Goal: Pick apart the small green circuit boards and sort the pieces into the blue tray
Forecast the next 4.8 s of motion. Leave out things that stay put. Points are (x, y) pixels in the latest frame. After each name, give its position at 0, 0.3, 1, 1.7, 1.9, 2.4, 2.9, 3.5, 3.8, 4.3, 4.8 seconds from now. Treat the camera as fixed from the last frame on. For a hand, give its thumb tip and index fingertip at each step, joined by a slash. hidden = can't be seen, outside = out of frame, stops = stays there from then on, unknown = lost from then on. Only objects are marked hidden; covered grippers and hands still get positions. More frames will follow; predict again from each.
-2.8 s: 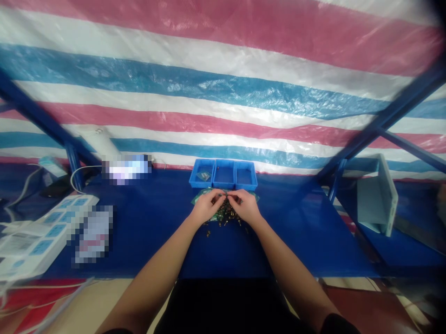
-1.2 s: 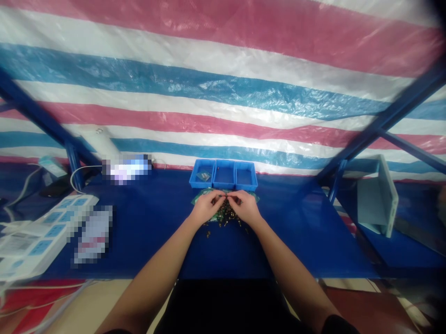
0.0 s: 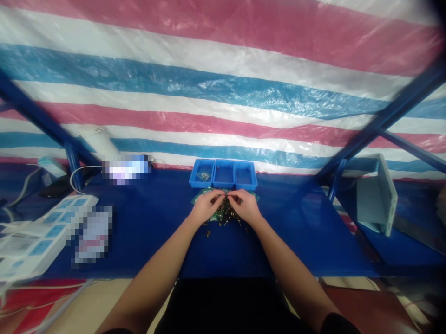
right hand: (231, 198)/(227, 195) (230, 198)/(227, 195) (232, 196)/(229, 193) (230, 197)/(228, 194) (231, 197)/(228, 194) (230, 198)/(227, 193) (230, 198)/(227, 192) (230, 197)/(227, 193) (231, 196)/(229, 192) (245, 184)/(246, 177) (233, 200)/(231, 196)

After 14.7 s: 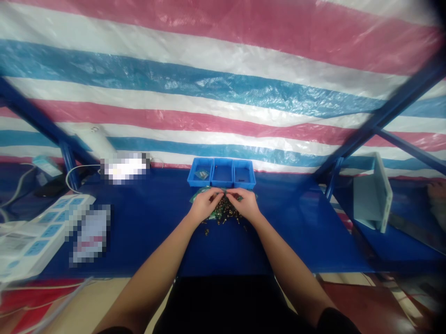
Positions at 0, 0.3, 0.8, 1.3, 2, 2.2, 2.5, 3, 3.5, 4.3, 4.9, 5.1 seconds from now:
small green circuit board: (224, 191) (223, 191) (237, 184) hidden hidden hidden hidden hidden hidden hidden hidden hidden
right hand: (229, 196)/(227, 192) (229, 196)/(226, 192) (238, 186)/(239, 178) (232, 208)/(231, 204) (237, 199)/(234, 199) stops

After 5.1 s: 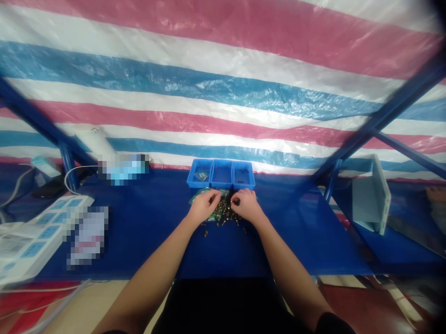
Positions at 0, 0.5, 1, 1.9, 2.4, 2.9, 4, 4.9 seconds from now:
small green circuit board: (231, 203) (227, 197) (225, 195) stops
right hand: (234, 203)/(233, 203) (231, 200)/(229, 199) (228, 198)/(227, 196) (227, 197)/(230, 199) (227, 199)/(224, 194) stops

